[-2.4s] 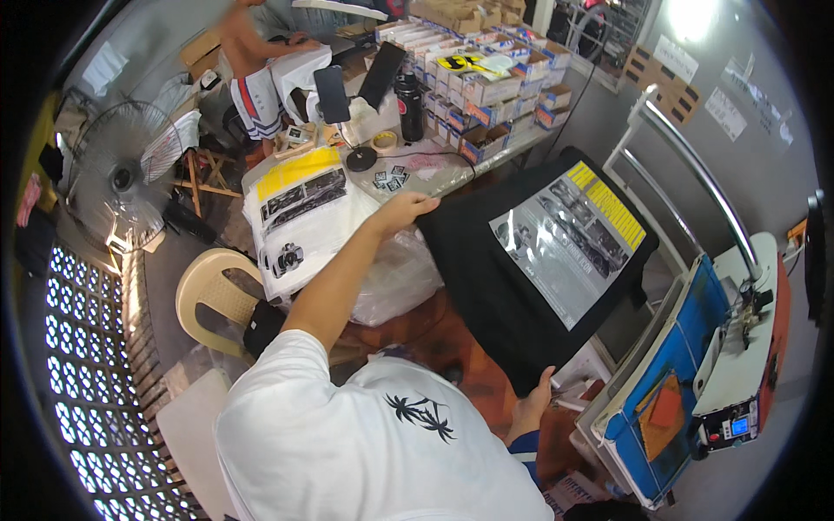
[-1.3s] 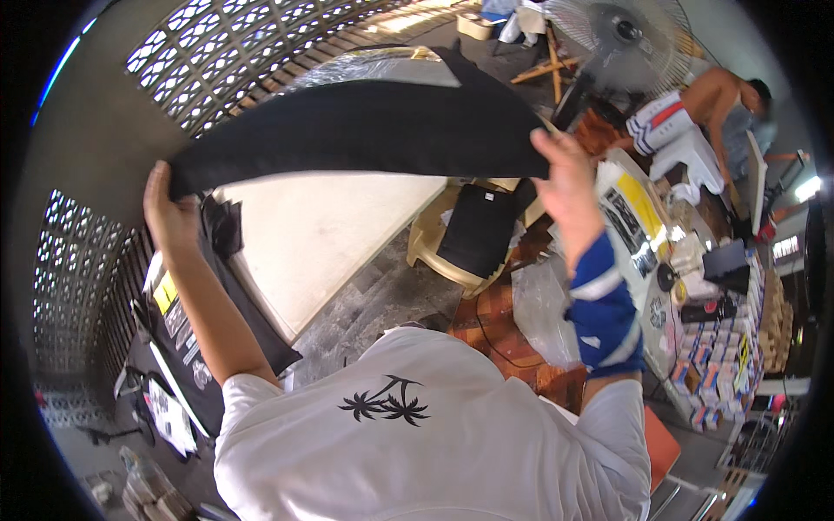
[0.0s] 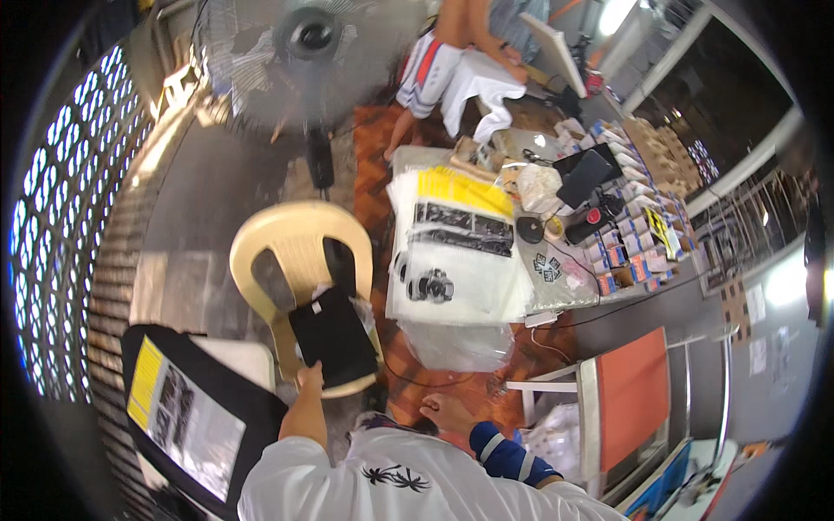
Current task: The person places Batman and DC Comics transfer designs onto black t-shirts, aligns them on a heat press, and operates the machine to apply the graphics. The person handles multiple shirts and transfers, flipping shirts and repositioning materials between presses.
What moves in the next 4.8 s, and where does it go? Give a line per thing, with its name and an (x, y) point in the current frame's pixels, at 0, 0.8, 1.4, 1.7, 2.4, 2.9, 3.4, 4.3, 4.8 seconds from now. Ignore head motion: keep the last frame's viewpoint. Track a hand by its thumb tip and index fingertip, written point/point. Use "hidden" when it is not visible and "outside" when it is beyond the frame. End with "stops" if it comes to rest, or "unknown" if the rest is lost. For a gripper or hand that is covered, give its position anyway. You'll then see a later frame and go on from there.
plain black t-shirt with white tag: (334, 337) (513, 445) (526, 493) (522, 479) (567, 458) (603, 445) (672, 429) (615, 404) (604, 412)
left hand: (321, 361)/(315, 365) (443, 455)/(441, 447) (507, 471)/(509, 463) (463, 391)/(461, 386) (537, 426)/(544, 419) (575, 357)/(581, 350) (670, 292)/(666, 294) (602, 324)/(595, 326) (552, 326)/(543, 327)
right hand: (423, 412)/(427, 405) (583, 439)/(564, 419) (543, 482)/(553, 479) (549, 491)/(552, 497) (595, 475)/(597, 485) outside/(605, 518) (651, 520)/(654, 515) (607, 487)/(604, 485) (585, 493)/(582, 496)

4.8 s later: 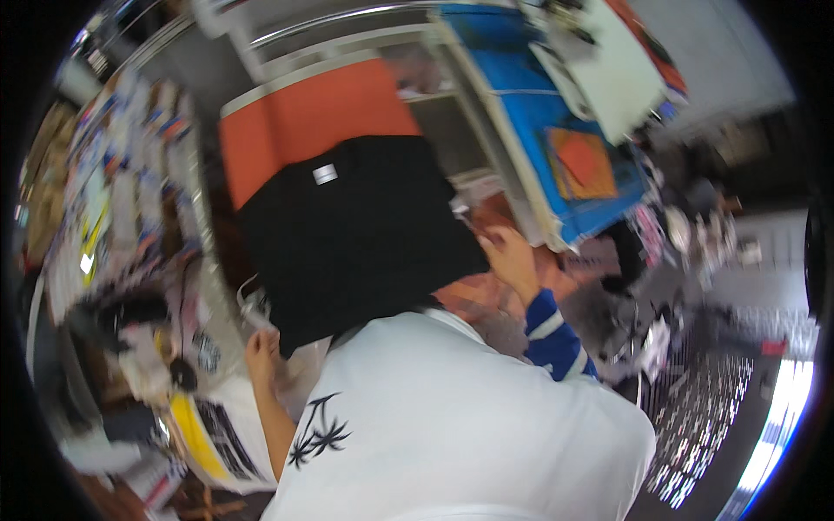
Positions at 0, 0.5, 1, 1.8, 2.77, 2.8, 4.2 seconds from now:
plain black t-shirt with white tag: (358, 237) (358, 237) (358, 237) (353, 238) (352, 243) (352, 244) (319, 251)
small red rubber pad: (580, 159) (586, 169) (311, 225) hidden hidden hidden hidden
left hand: (261, 330)/(267, 332) (249, 304)/(245, 295) (302, 229)/(301, 208) (309, 165)/(303, 159) (313, 178)/(304, 165) (316, 185)/(308, 166) (44, 267)/(51, 268)
right hand: (488, 236)/(492, 231) (587, 165)/(606, 160) (343, 207)/(338, 193) (341, 157)/(340, 150) (345, 162)/(340, 146) (346, 170)/(341, 152) (348, 183)/(341, 160)

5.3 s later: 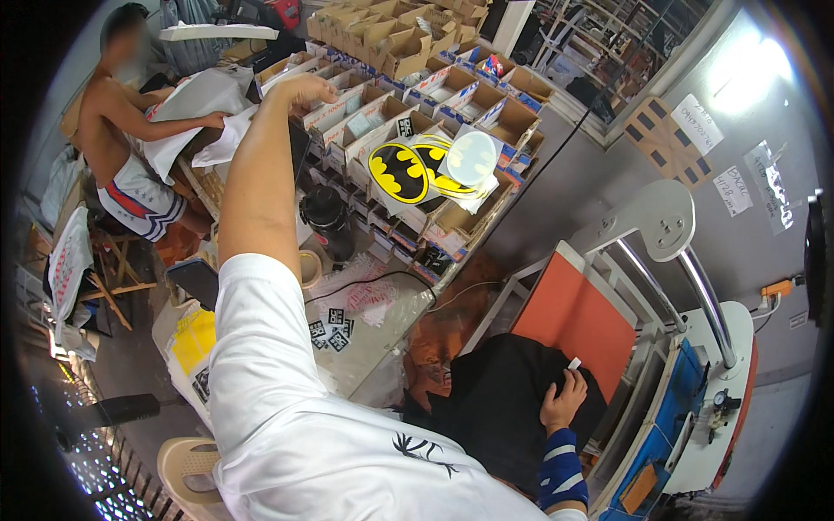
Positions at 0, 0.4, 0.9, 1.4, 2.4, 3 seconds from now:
left hand: (333, 100)/(332, 91) (318, 88)/(323, 79) (319, 76)/(321, 70) (320, 91)/(319, 85) (328, 76)/(314, 77) (316, 79)/(316, 74)

